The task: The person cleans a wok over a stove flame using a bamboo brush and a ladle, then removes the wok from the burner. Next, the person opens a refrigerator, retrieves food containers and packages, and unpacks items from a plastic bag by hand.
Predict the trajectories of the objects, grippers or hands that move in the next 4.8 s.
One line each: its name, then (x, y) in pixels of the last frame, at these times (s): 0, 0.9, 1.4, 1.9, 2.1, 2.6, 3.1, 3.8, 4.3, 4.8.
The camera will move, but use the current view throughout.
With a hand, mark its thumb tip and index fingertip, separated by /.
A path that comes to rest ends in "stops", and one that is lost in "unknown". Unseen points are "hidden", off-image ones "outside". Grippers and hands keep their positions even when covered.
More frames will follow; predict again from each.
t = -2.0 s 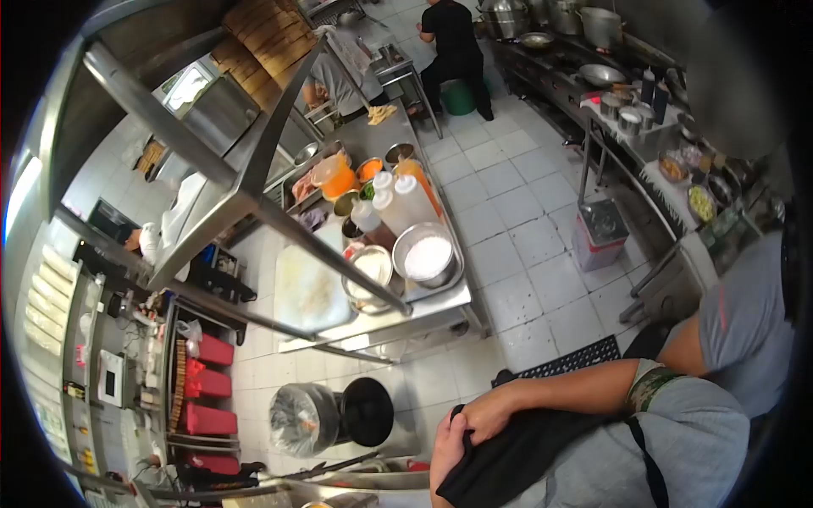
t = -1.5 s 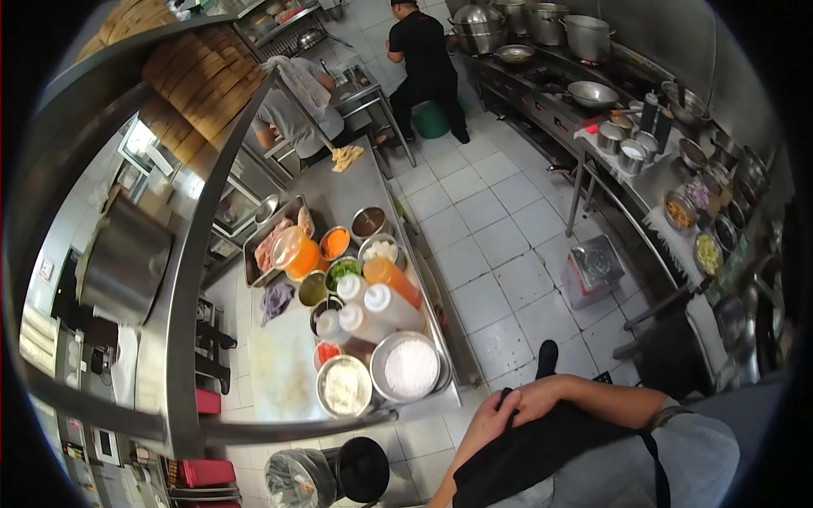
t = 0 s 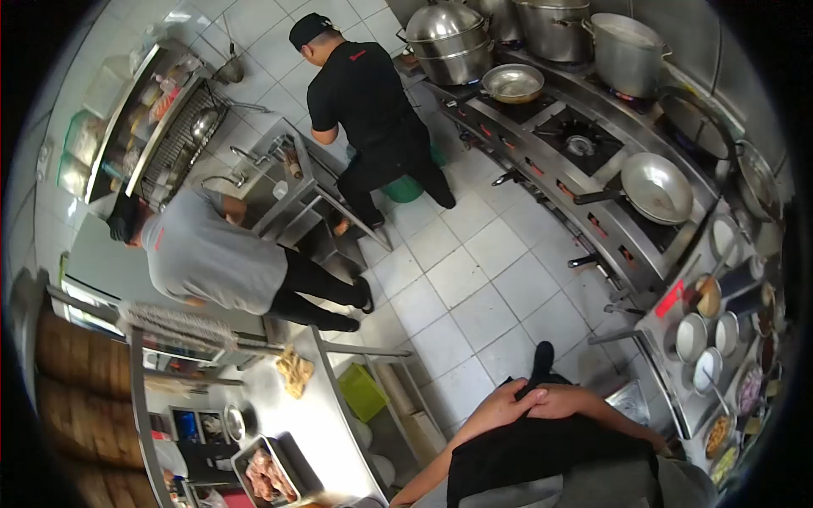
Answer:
left hand: (542, 395)/(529, 393) (458, 170)/(453, 191) (444, 129)/(445, 148) (422, 101)/(428, 116) (420, 96)/(426, 113) (471, 94)/(473, 111) (537, 108)/(535, 122) (571, 124)/(568, 143) (570, 141)/(572, 156) (566, 246)/(567, 253)
right hand: (526, 417)/(525, 417) (470, 208)/(476, 215) (450, 154)/(453, 164) (429, 120)/(426, 126) (425, 116)/(426, 123) (461, 112)/(462, 117) (521, 127)/(521, 137) (556, 122)/(555, 128) (559, 119)/(560, 124) (555, 217)/(563, 213)

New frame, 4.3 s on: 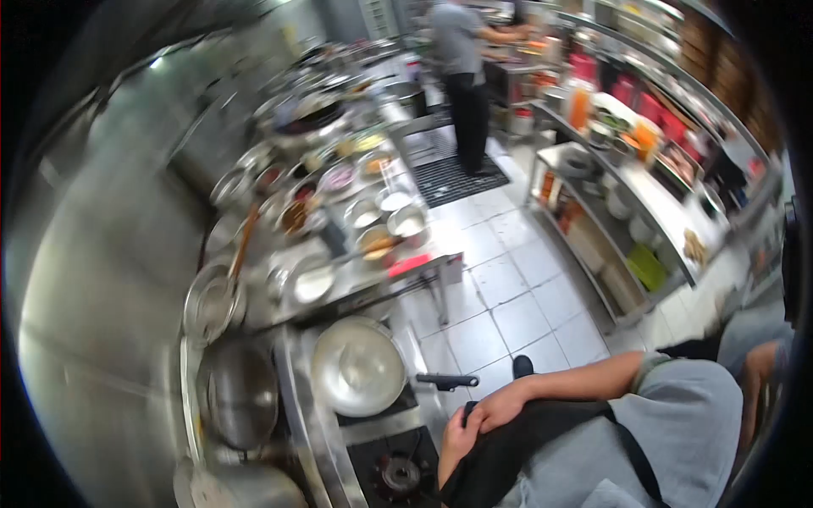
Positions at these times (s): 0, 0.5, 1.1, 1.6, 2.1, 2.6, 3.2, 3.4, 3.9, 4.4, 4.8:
left hand: (479, 411)/(475, 406) (529, 299)/(522, 307) (528, 209)/(526, 218) (537, 159)/(535, 168) (528, 131)/(525, 139) (498, 104)/(497, 112) (478, 71)/(474, 80) (473, 69)/(471, 79) (478, 68)/(476, 76) (468, 59)/(467, 65) (450, 56)/(448, 60)
right hand: (485, 436)/(477, 439) (543, 310)/(530, 322) (533, 212)/(522, 219) (532, 160)/(525, 165) (528, 125)/(523, 130) (496, 98)/(494, 103) (477, 79)/(472, 81) (474, 73)/(467, 74) (477, 67)/(476, 71) (470, 57)/(469, 60) (454, 54)/(453, 57)

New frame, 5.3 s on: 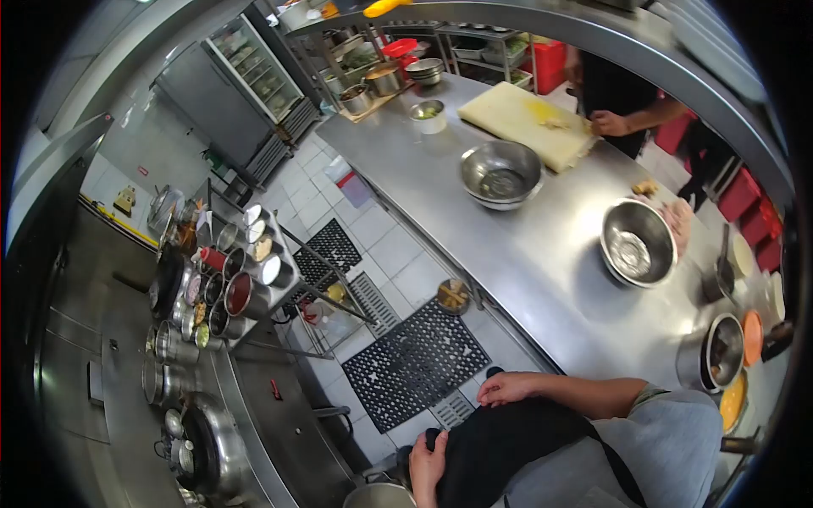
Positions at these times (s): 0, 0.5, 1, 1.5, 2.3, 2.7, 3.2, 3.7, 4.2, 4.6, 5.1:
left hand: (444, 432)/(432, 436) (368, 348)/(362, 354) (233, 179)/(234, 171) (242, 108)/(241, 105) (233, 94)/(231, 92) (223, 96)/(221, 95) (206, 106)/(203, 106) (240, 107)/(240, 106) (228, 94)/(227, 94) (227, 78)/(225, 82) (222, 91)/(222, 93)
right hand: (482, 403)/(479, 405) (382, 308)/(385, 311) (374, 253)/(378, 255) (334, 181)/(339, 183) (288, 146)/(291, 150) (274, 139)/(277, 143) (265, 139)/(269, 141) (317, 140)/(317, 143) (305, 113)/(306, 115) (313, 117)/(314, 119) (312, 102)/(312, 103)

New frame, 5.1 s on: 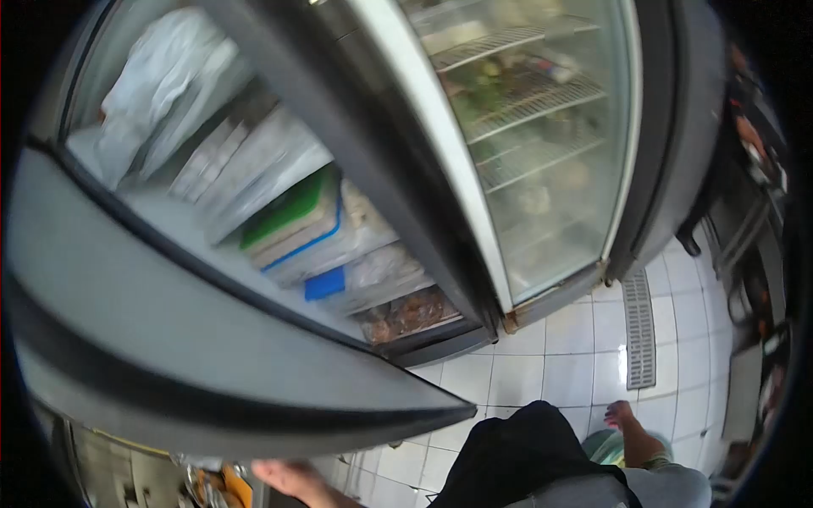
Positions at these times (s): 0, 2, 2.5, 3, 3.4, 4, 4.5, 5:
gray refrigerator door: (210, 343) hidden hidden (227, 407) (243, 405) (278, 412) stops

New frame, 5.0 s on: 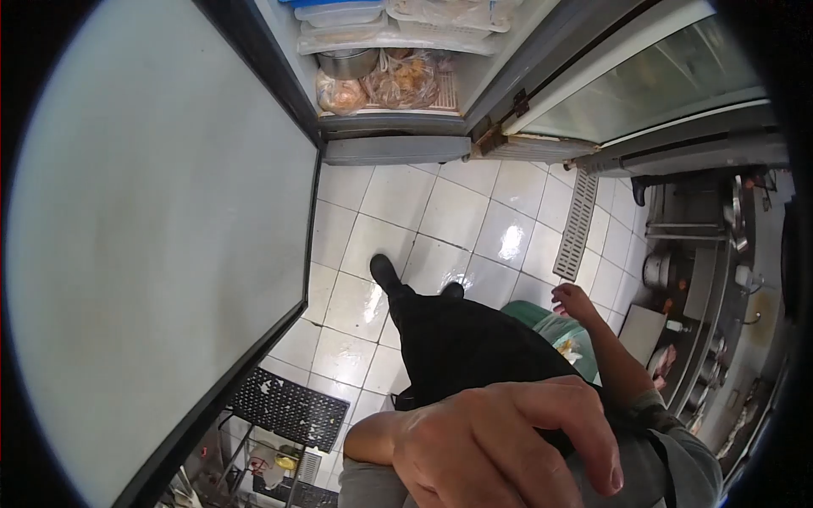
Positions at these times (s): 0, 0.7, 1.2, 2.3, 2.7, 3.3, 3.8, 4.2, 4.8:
left hand: outside outside (308, 348)/(271, 340) unknown
right hand: (556, 293)/(554, 295) (568, 284)/(567, 285) (571, 322)/(573, 323) (505, 319)/(494, 321) (553, 247)/(547, 251) (529, 252)/(523, 255) (512, 248)/(509, 252) (523, 251)/(518, 252) (547, 254)/(541, 257)

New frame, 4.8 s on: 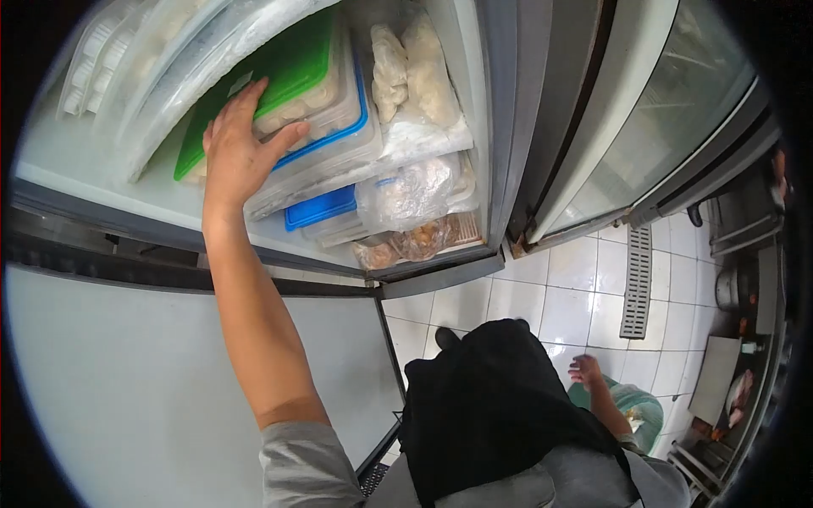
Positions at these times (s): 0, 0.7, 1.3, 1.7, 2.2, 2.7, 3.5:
green-lidded food container: (263, 98) (241, 124) stops
translucent plastic bag of frozen food: (406, 196) (413, 183) (391, 200) stops
left hand: (290, 126)/(262, 81) (402, 193)/(403, 196) (412, 292)/(411, 292) (412, 401)/(407, 390) (410, 440)/(404, 433) (422, 436)/(406, 419) (412, 437)/(398, 420)
right hand: (577, 355)/(573, 357) (548, 388)/(545, 388) (518, 429)/(520, 429) (479, 428)/(501, 417) (485, 421)/(493, 414) (477, 425)/(484, 420) (474, 426)/(483, 422)

